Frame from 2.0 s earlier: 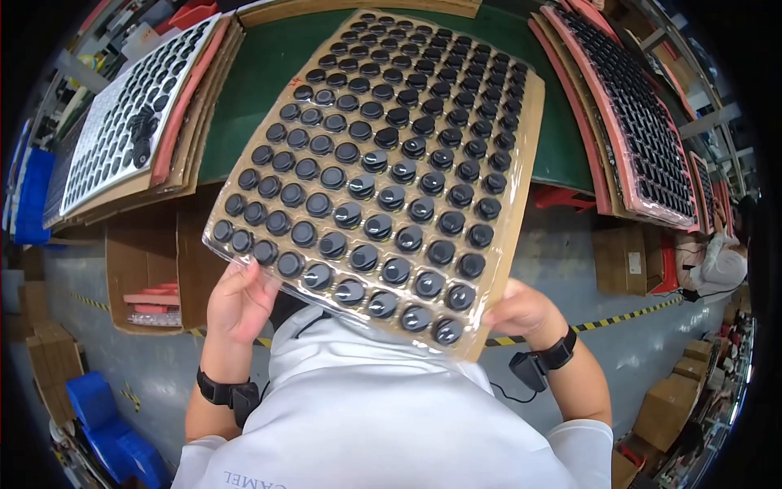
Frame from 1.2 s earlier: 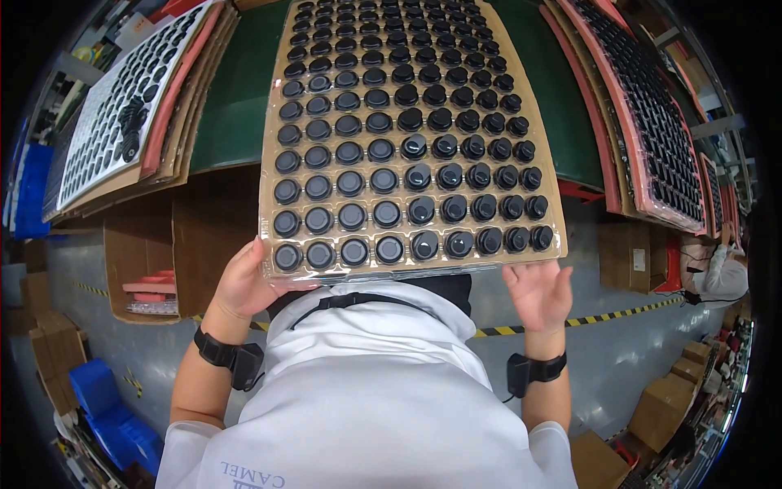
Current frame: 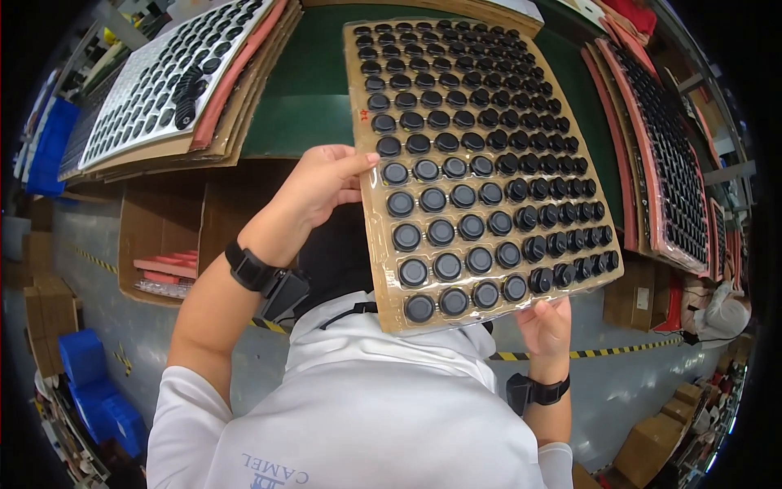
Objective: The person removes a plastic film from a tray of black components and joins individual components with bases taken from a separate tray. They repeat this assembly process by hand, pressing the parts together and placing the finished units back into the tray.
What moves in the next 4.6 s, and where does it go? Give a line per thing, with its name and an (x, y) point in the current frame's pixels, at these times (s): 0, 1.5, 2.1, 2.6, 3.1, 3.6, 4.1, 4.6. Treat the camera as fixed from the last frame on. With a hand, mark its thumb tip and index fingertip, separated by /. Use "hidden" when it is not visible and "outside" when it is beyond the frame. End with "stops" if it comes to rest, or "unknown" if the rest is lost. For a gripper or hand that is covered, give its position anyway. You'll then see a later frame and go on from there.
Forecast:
cardboard-backed tray of black components: (486, 147) (450, 112) (450, 123) (437, 98) (431, 101) (427, 76) stops
round black base: (424, 28) (306, 87) (324, 119) (314, 89) (319, 89) (304, 71) stops
round black base: (430, 39) (327, 95) (351, 124) (339, 97) (346, 99) (339, 77) stops
round black base: (436, 51) (350, 100) (379, 128) (365, 100) (373, 104) (363, 79) stops
round black base: (442, 65) (375, 106) (407, 132) (392, 104) (400, 108) (388, 80) stops
round black base: (450, 81) (403, 111) (433, 134) (417, 104) (426, 109) (413, 83) stops
left hand: (375, 155)/(376, 163) (341, 180)/(361, 187) (355, 205)/(364, 213) (289, 170)/(275, 145) (293, 169)/(277, 148) (282, 166)/(268, 140) (182, 101)/(163, 99) (199, 90)/(187, 93)
right hand: (542, 304)/(535, 260) (598, 157)/(588, 148) (593, 157)/(588, 151) (589, 210)/(596, 189) (594, 216)/(598, 200) (511, 122)/(505, 91) (229, 80)/(211, 56) (218, 92)/(201, 65)

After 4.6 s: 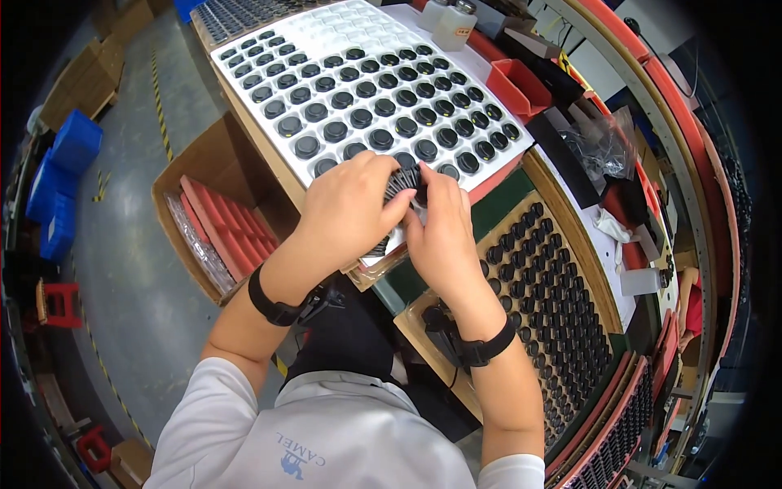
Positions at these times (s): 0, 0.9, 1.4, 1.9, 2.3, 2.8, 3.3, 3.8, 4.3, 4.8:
stack of black oval caps: (398, 185) (422, 288) (429, 341) (403, 310) (415, 317) (443, 359) (447, 381) stops
round black base: (483, 269) (483, 269) (483, 269) (483, 268) (473, 323) (478, 377) (483, 387) stops
black oval cap: hidden hidden (440, 346) (492, 279) (483, 332) (501, 388) (491, 391) stops
left hand: (405, 196)/(390, 176) (432, 304)/(442, 263) (431, 344)/(436, 341) (427, 323)/(419, 319) (452, 328)/(455, 315) (470, 384)/(483, 362) (475, 400)/(489, 368) (473, 400)/(490, 368) (470, 401)/(489, 369) (479, 400)/(490, 362)
right hand: (413, 210)/(427, 166) (445, 311)/(456, 275) (445, 361)/(453, 338) (490, 276)/(498, 267) (482, 336)/(492, 318) (486, 401)/(500, 379) (505, 407)/(506, 379) (507, 393)/(506, 375) (505, 394)/(503, 375) (501, 400)/(504, 374)

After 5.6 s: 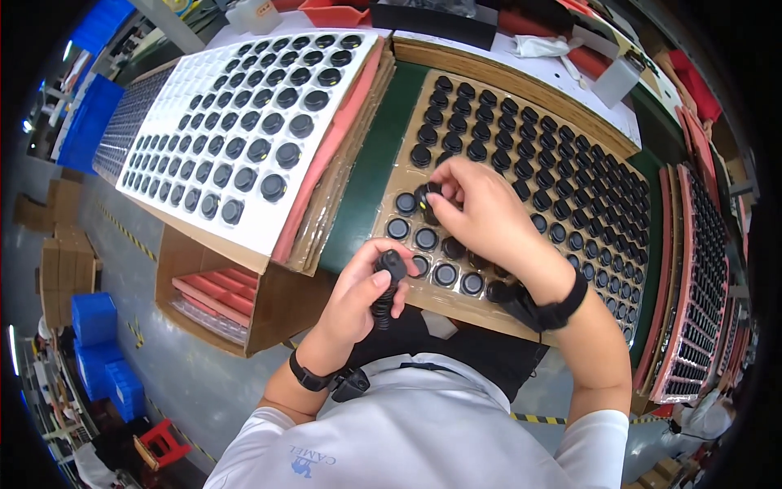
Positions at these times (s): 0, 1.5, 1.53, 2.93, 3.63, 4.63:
stack of black oval caps: (386, 286) (359, 270) (359, 272) (388, 314) (383, 310) (383, 286)
round black base: (426, 197) (416, 179) stops
round black base: hidden (432, 211) (429, 215) (433, 306) (428, 299) (444, 186)
black oval cap: (433, 191) (416, 177) stops
black oval cap: hidden (458, 216) (455, 219) (467, 303) (453, 293) (447, 182)
left hand: (390, 271)/(408, 254) (392, 280)/(388, 247) (396, 282)/(390, 247) (437, 325)/(433, 285) (432, 319)/(425, 276) (385, 275)/(401, 268)
right hand: (438, 202)/(443, 186) (453, 206)/(453, 191) (452, 219)/(451, 204) (450, 310)/(450, 271) (449, 297)/(441, 267) (448, 189)/(454, 173)

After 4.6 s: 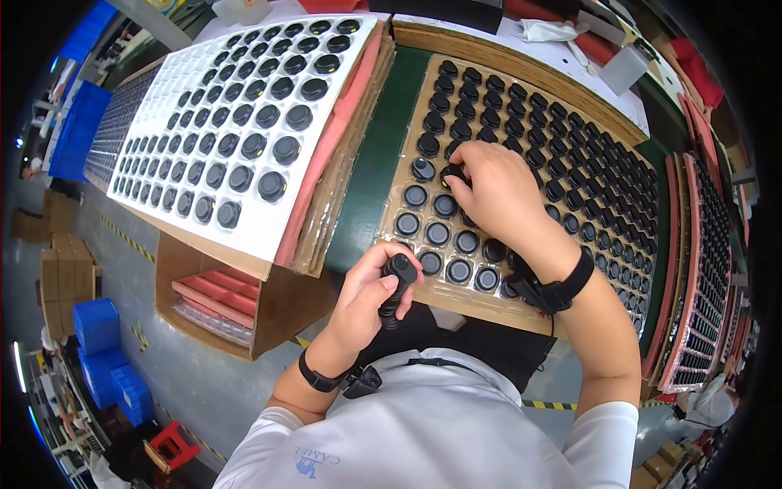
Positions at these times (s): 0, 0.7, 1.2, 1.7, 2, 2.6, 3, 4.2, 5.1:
stack of black oval caps: (393, 287) (407, 287) (397, 283) (407, 304) (419, 308) (424, 327) (424, 328) (416, 282) (424, 297)
round black base: (481, 188) (481, 188) (479, 189) (451, 296) (460, 306) (467, 319) (468, 320) (481, 202) (481, 188)
black oval cap: hidden (420, 266) (448, 278) (480, 292) (506, 296) (510, 319) (484, 320) (492, 200) (481, 185)
left hand: (396, 276)/(412, 267) (410, 274)/(428, 262) (426, 291)/(424, 264) (453, 317)/(448, 271) (465, 334)/(452, 280) (466, 339)/(468, 294) (462, 339)/(464, 291) (437, 288)/(433, 260) (430, 275)/(448, 265)
right hand: (456, 180)/(462, 163) (433, 268)/(439, 249) (485, 195)/(489, 180) (478, 291)/(472, 274) (525, 280)/(486, 274) (488, 324)/(494, 286) (486, 310)/(481, 291) (493, 214)/(498, 195) (450, 281)/(451, 256)

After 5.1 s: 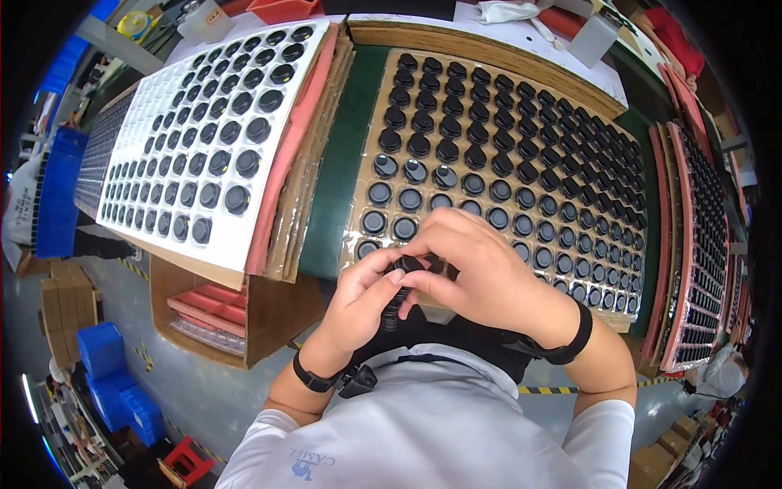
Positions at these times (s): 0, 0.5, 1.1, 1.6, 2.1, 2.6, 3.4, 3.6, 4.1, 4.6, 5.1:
stack of black oval caps: (395, 293) (400, 291) (386, 285) (382, 296) (396, 328) (389, 329) (383, 311) (384, 297) (396, 289) (403, 298) (384, 290)
round black base: (473, 185) (476, 183) (434, 285) (430, 294) (444, 312) (438, 313) (429, 300) (435, 278) (475, 182) stops
black oval cap: (411, 265) hidden hidden (476, 284) (458, 306) (452, 308) (443, 300) (448, 276) (478, 178) stops
black oval cap: hidden hidden hidden hidden hidden hidden hidden hidden hidden (413, 276) (431, 283)
left hand: (398, 272)/(418, 259) (395, 268)/(425, 263) (426, 299)/(430, 259) (428, 313)/(429, 266) (439, 328)/(437, 284) (435, 331)/(433, 286) (434, 324)/(423, 273) (430, 312)/(419, 263) (393, 284)/(416, 272) (405, 284)/(427, 270) (409, 297)/(417, 279)
right hand: (419, 276)/(417, 250) (483, 189)/(485, 172) (453, 303)/(451, 278) (499, 274)/(462, 264) (463, 309)/(456, 274) (462, 301)/(451, 282) (448, 317)/(452, 284) (457, 287)/(456, 257) (483, 186)/(486, 170) (425, 286)/(418, 261) (507, 198)/(511, 179)

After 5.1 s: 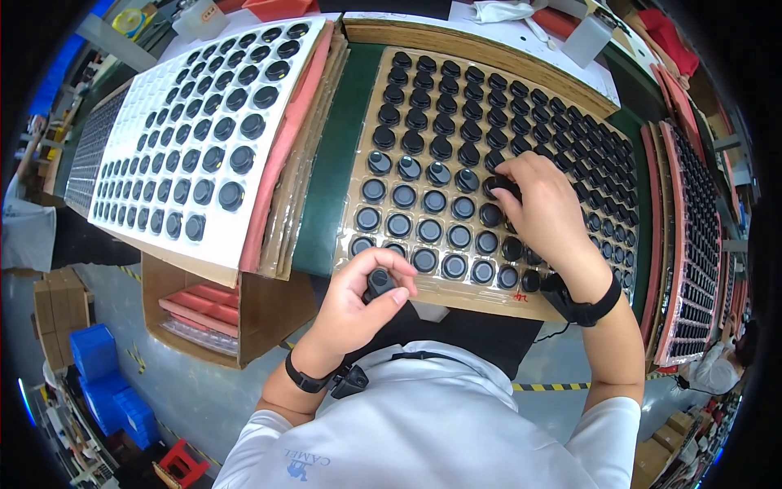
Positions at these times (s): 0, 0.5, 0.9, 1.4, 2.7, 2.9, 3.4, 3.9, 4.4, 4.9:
stack of black oval caps: (379, 286) (383, 304) (380, 311) (385, 320) (388, 331) (386, 331) (385, 320) (403, 289) (410, 285) (419, 292)
round black base: (495, 188) (442, 281) (426, 305) (434, 314) (442, 317) (437, 319) (436, 317) (494, 190) stops
black oval cap: (429, 279) (453, 287) (475, 295) (503, 304) (465, 314) (461, 317) (456, 316) (500, 186) stops
left hand: (403, 294)/(412, 276) (426, 307)/(420, 274) (428, 325)/(425, 280) (433, 336)/(427, 288) (433, 335)/(431, 293) (432, 337)/(431, 292) (431, 338)/(425, 287) (402, 294)/(422, 253) (407, 289)/(419, 240) (421, 296)/(423, 238)
right hand: (501, 195)/(504, 176) (461, 287)/(459, 260) (464, 304)/(453, 280) (494, 304)/(476, 270) (469, 320)/(457, 283) (462, 333)/(451, 285) (450, 329)/(453, 295) (503, 200)/(502, 177) (501, 191)/(503, 176) (439, 294)/(439, 270)

